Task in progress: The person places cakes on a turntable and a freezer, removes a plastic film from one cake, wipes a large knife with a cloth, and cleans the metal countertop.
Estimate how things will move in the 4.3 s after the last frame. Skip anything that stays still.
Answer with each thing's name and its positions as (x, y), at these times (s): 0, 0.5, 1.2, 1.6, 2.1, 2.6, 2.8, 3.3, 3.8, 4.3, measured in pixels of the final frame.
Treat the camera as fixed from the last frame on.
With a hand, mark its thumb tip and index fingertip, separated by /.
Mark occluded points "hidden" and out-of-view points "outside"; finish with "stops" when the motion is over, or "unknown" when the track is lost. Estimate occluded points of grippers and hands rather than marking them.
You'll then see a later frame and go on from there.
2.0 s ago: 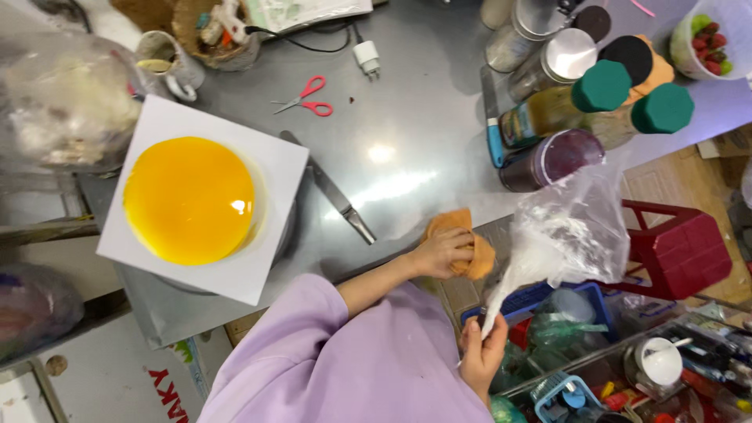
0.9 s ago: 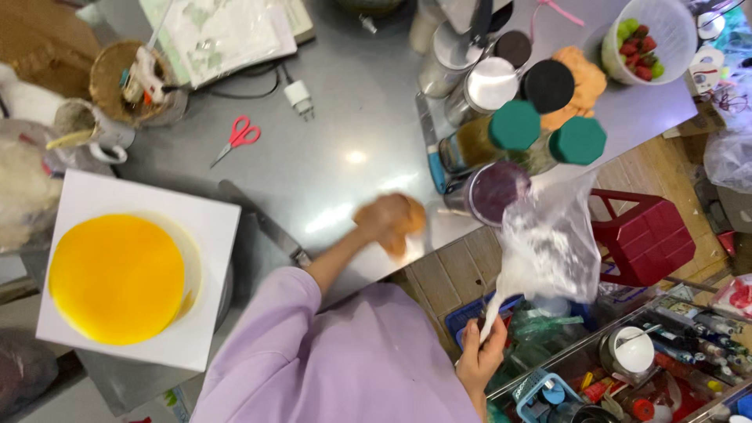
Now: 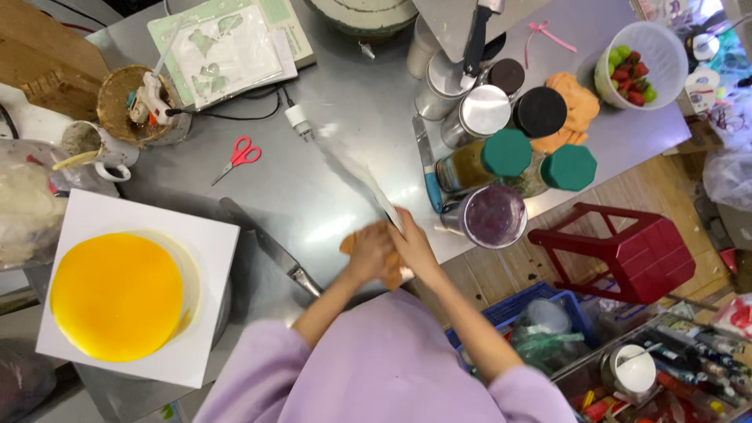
orange wiping cloth: (376, 256) (376, 276) (405, 124) (404, 242) (369, 283) (356, 215) (411, 282) (416, 295) (372, 259) (375, 249)
plastic piping bag with white cream: (356, 170) (302, 175) stops
blue-handled spatula: (428, 167) (428, 162) (437, 271) (453, 289) (475, 328) (466, 339) (487, 335) (409, 186) (409, 150) (409, 150)
small dark-handled palette knife: (412, 185) (343, 97) stops
left hand: (393, 251)/(395, 238) (394, 290)/(395, 275) (416, 115)/(408, 98) (419, 250)/(424, 233) (368, 285)/(364, 271) (365, 216)/(361, 209) (422, 297)/(425, 286) (414, 300)/(409, 278) (354, 254)/(365, 236) (266, 302)/(245, 281)
right hand: (391, 227)/(394, 206) (419, 193)/(422, 173) (445, 300)/(454, 275) (461, 317)/(466, 298) (464, 378)/(469, 361) (465, 398)/(468, 380) (488, 388)/(491, 371) (429, 249)/(419, 227) (376, 250)/(367, 231) (365, 232)/(375, 214)

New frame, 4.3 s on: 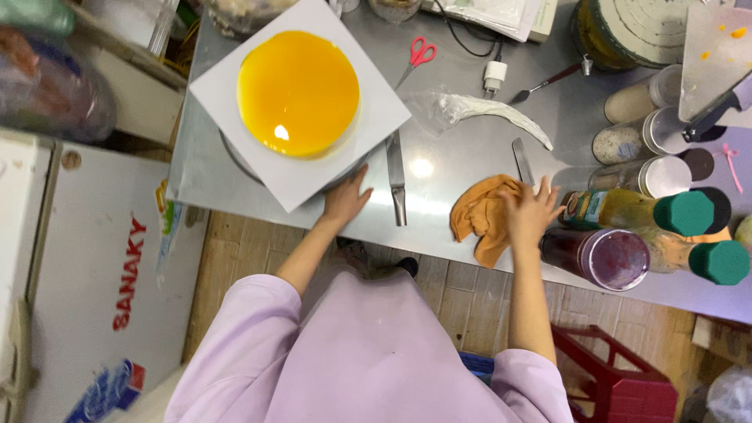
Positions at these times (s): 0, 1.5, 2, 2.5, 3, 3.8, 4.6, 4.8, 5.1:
plastic piping bag with white cream: (482, 107) (482, 107) (461, 116) (494, 114) (494, 114) (475, 91) (147, 242) (86, 259) outside
blue-handled spatula: (525, 172) (499, 160) (465, 175) (465, 175) (485, 163) (481, 172) stops
red scissors: (417, 58) (417, 58) (417, 58) (409, 65) (480, 190) (481, 206) (481, 206) hidden hidden
left hand: (373, 192)/(366, 166) (461, 213)/(474, 173) (421, 213)/(426, 180) (411, 216)/(424, 185) (443, 231)/(470, 194) (410, 244)/(413, 233) (133, 336)/(136, 320) (75, 355)/(79, 343) outside
right hand: (498, 195)/(519, 186) (509, 142)/(519, 145) (453, 99)/(457, 92) (413, 65)/(410, 57) (469, 179)/(502, 166) (502, 106)/(506, 92) (127, 295)/(133, 288) (53, 323)/(49, 313) outside

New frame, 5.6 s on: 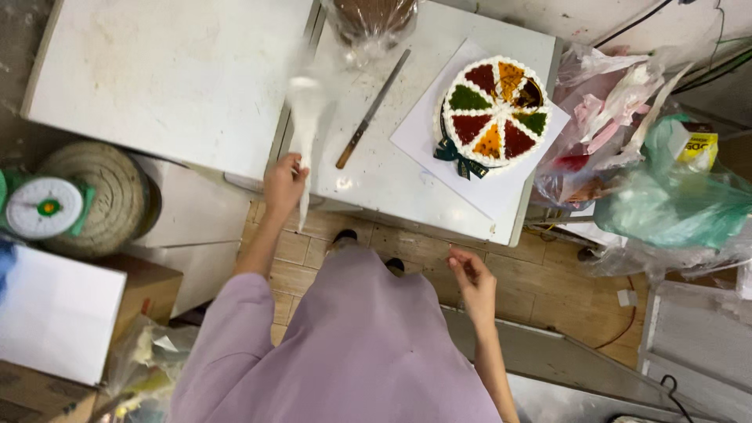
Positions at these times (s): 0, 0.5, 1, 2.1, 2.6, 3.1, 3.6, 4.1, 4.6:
plastic piping bag with white cream: (307, 123) outside (549, 31) hidden hidden hidden hidden hidden hidden
multicolored cake with bow on white board: (496, 112) (496, 112) (496, 112) (479, 78) (457, 100) (436, 102) stops
left hand: (307, 167)/(302, 156) outside outside (393, 121)/(392, 107) (375, 149)/(372, 140) (406, 198)/(405, 188) (453, 356)/(464, 352) outside outside
right hand: (453, 260)/(452, 250) (435, 226)/(437, 218) (437, 296)/(442, 295) (492, 186)/(509, 175) (480, 201)/(497, 183) (454, 278)/(454, 274) outside outside outside

